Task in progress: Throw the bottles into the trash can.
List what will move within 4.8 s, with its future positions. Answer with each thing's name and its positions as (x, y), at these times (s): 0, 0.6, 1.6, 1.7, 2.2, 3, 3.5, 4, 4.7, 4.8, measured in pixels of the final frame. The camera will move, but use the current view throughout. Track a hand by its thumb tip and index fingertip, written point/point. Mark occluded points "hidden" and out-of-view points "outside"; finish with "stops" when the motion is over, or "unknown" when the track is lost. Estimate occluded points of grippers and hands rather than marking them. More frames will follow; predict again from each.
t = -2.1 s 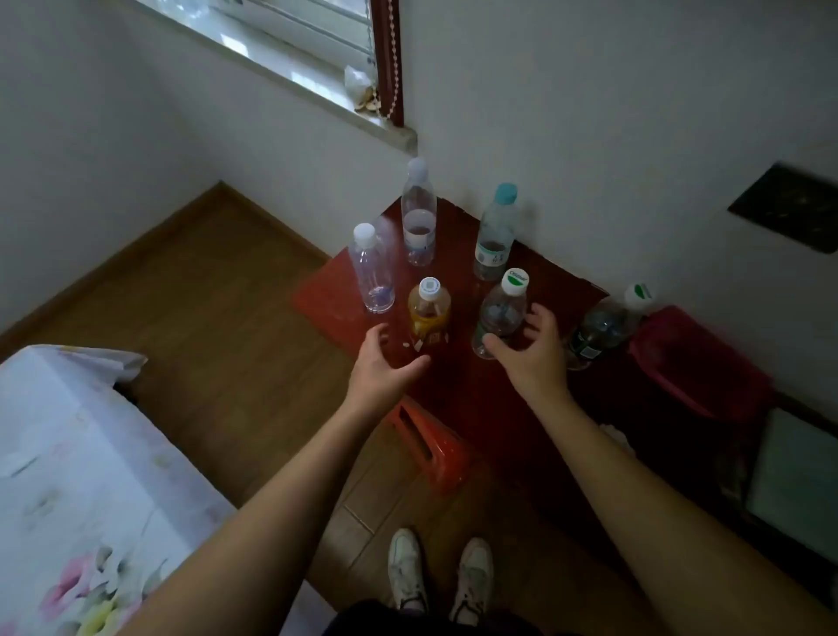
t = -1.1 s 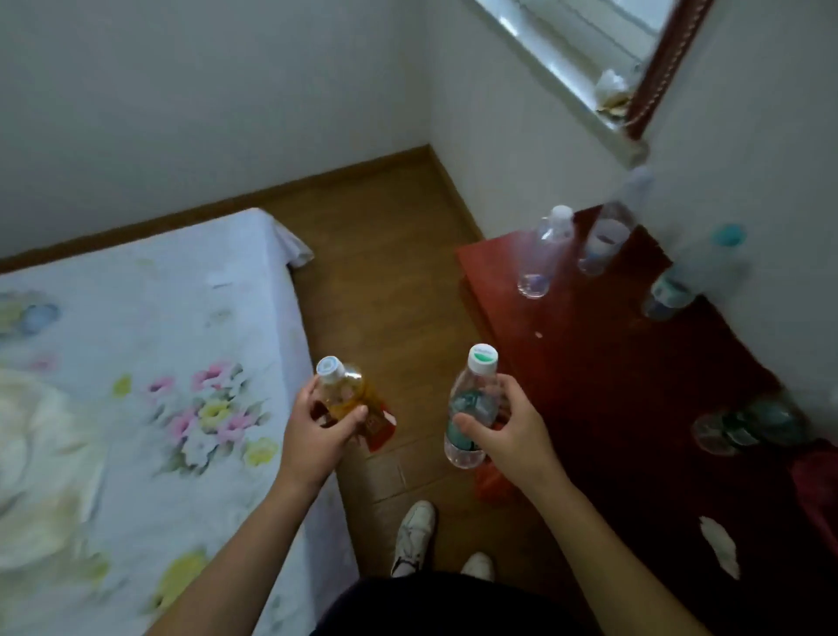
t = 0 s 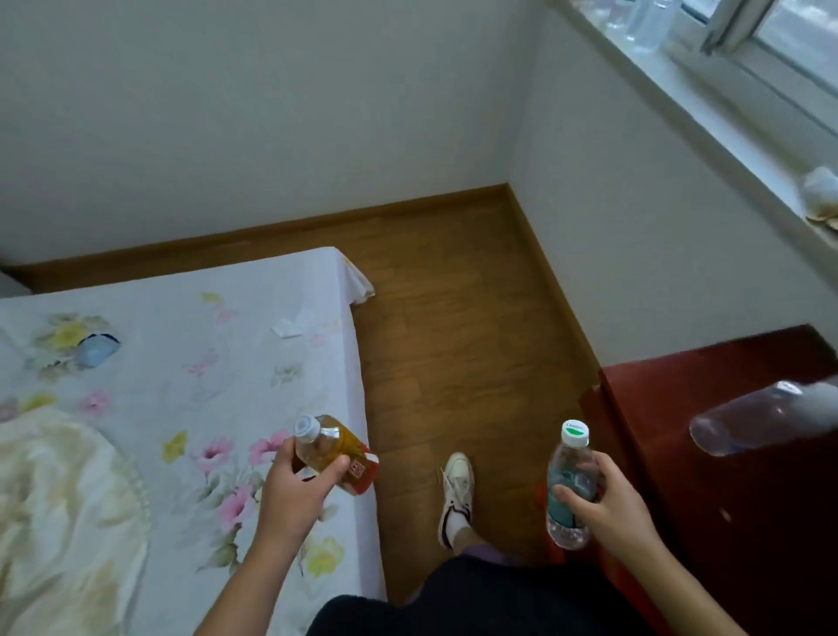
small orange-labeled tea bottle: (337, 454) (268, 337) (293, 130) (276, 134) (207, 139) (85, 143) outside outside outside outside
small green-labeled water bottle with white and green cap: (571, 486) (421, 230) (392, 90) (364, 85) (276, 73) (103, 81) outside outside outside outside
left hand: (347, 461)/(320, 439) (279, 340)/(256, 342) (303, 130)/(283, 136) (285, 135)/(267, 144) (213, 137)/(199, 152) (92, 140)/(80, 158) outside outside outside outside
right hand: (552, 495)/(568, 462) (410, 239)/(419, 220) (386, 96)/(392, 89) (359, 89)/(362, 84) (274, 79)/(270, 71) (103, 84)/(96, 86) outside outside outside outside

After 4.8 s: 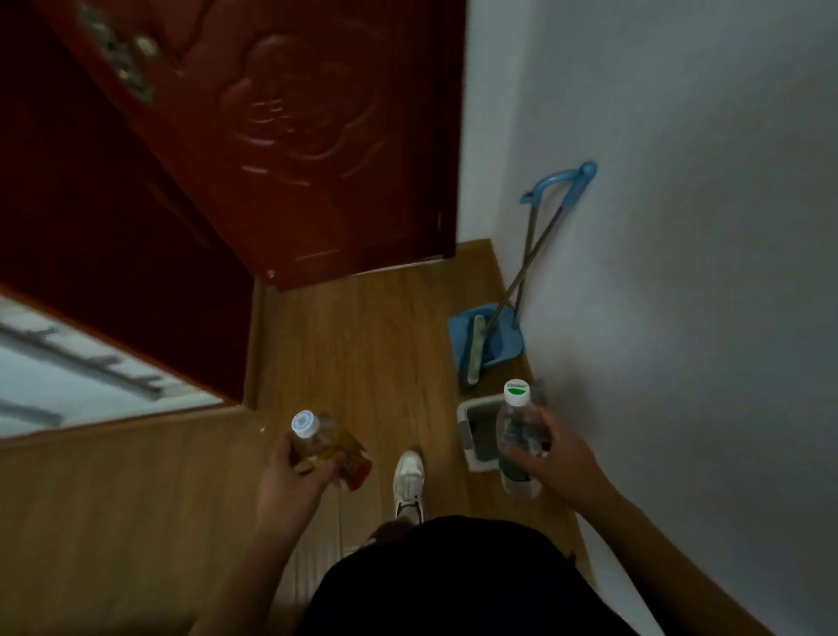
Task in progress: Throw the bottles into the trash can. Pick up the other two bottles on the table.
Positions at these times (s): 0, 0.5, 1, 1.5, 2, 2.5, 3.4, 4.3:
small orange-labeled tea bottle: (331, 449) (434, 326) (500, 327) (509, 362) (497, 404) (485, 411) (527, 415) hidden
small green-labeled water bottle with white and green cap: (520, 441) (539, 429) (544, 414) (523, 400) (513, 428) (501, 435) (502, 421) hidden
left hand: (341, 461)/(320, 438) (442, 339)/(434, 309) (501, 331)/(508, 305) (511, 365)/(525, 346) (492, 416)/(507, 402) (479, 419)/(494, 407) (473, 367)/(465, 368) (546, 503)/(533, 503)
right hand: (504, 448)/(515, 412) (523, 424)/(550, 414) (526, 409)/(567, 420) (509, 402)/(529, 419) (499, 423)/(516, 443) (485, 431)/(504, 442) (454, 487)/(456, 495) outside

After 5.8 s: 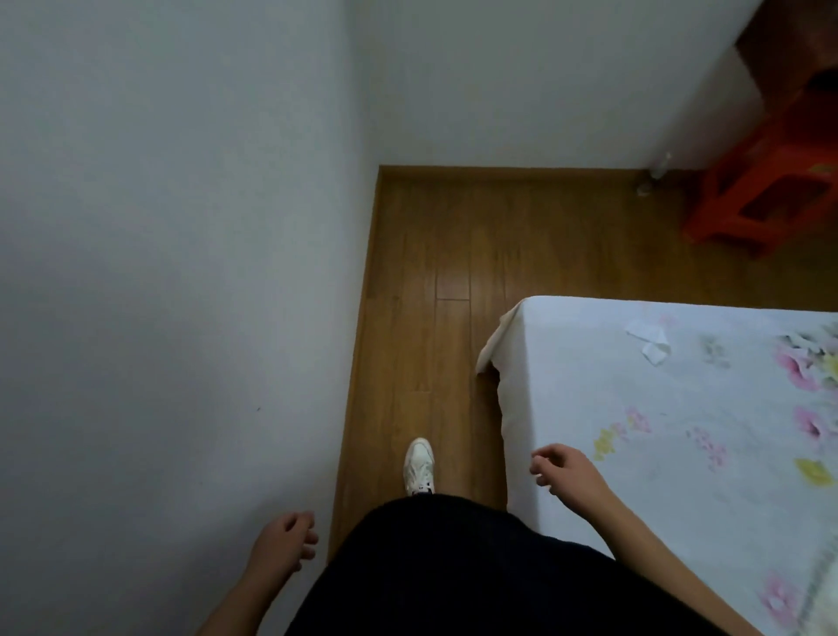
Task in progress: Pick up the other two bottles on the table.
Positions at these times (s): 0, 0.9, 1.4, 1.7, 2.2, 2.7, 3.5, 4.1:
left hand: (308, 523)/(313, 539) (371, 204)/(374, 215) (480, 105)/(476, 115) (576, 86)/(565, 97) (688, 74)/(679, 80) (809, 91)/(803, 96) outside outside
right hand: (535, 461)/(530, 462) (536, 191)/(533, 195) (609, 161)/(604, 163) (645, 197)/(639, 195) (756, 174)/(750, 173) outside outside outside

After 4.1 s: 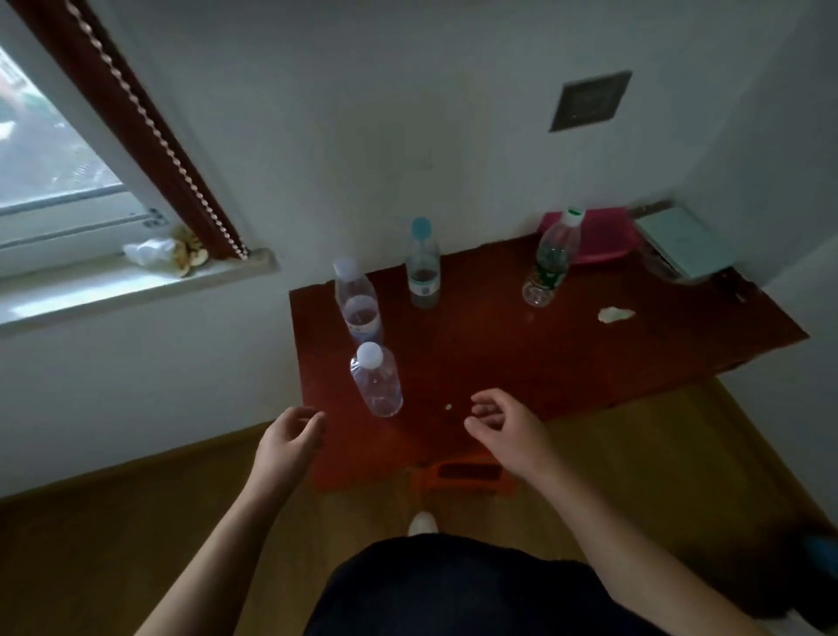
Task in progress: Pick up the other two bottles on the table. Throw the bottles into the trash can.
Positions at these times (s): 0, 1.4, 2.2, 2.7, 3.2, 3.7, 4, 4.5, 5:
clear bottle with blue and white label: (359, 304) (273, 395) outside outside outside outside outside hidden hidden
clear unlabeled bottle with white cap: (377, 380) (419, 365) outside (179, 599) outside outside outside outside hidden
left hand: (324, 413)/(323, 416) (292, 391)/(255, 384) outside outside outside outside outside unknown
right hand: (466, 418)/(471, 400) (404, 363)/(409, 340) outside outside/(134, 597) outside outside outside outside unknown

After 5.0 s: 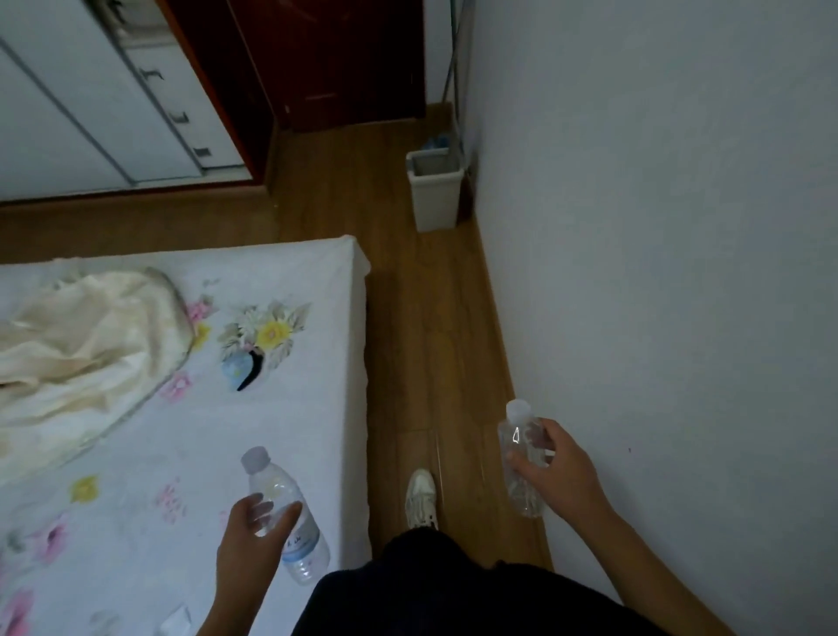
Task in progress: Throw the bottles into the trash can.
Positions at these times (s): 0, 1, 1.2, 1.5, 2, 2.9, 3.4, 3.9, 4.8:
clear bottle with blue and white label: (287, 515) (312, 222) (296, 200) (298, 129) (327, 44) outside (408, 33) (428, 102) (424, 136)
clear unlabeled bottle with white cap: (524, 459) (455, 180) (431, 152) (433, 129) (436, 90) (419, 56) (408, 95) (431, 148) (432, 169)
left hand: (305, 506)/(270, 500) (323, 235)/(297, 245) (307, 211)/(284, 226) (309, 145)/(293, 156) (334, 64)/(322, 69) (398, 17)/(401, 19) (411, 48)/(419, 51) (428, 116)/(433, 114) (417, 149)/(422, 150)
right hand: (504, 453)/(523, 425) (440, 161)/(451, 155) (413, 131)/(426, 130) (417, 110)/(430, 110) (426, 73)/(435, 72) (416, 26)/(433, 51) (412, 74)/(422, 88) (433, 135)/(444, 144) (432, 156)/(442, 165)

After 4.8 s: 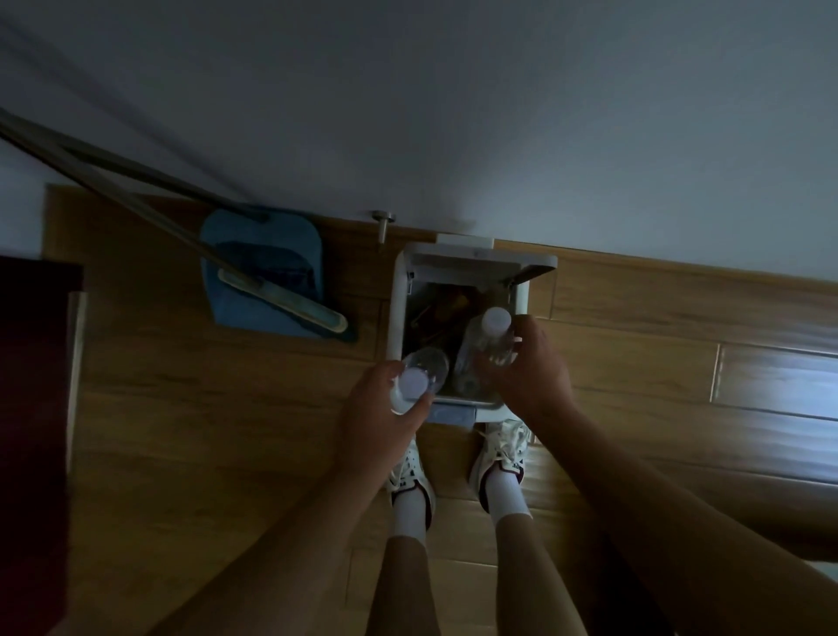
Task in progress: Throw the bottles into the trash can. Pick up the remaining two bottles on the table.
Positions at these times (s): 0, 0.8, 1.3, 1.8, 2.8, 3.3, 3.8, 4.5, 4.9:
clear bottle with blue and white label: (420, 376) (452, 376) hidden hidden hidden hidden hidden hidden hidden
left hand: (431, 395)/(410, 372) (385, 446)/(382, 448) outside unknown
right hand: (474, 353)/(503, 325) (558, 468)/(566, 475) outside unknown

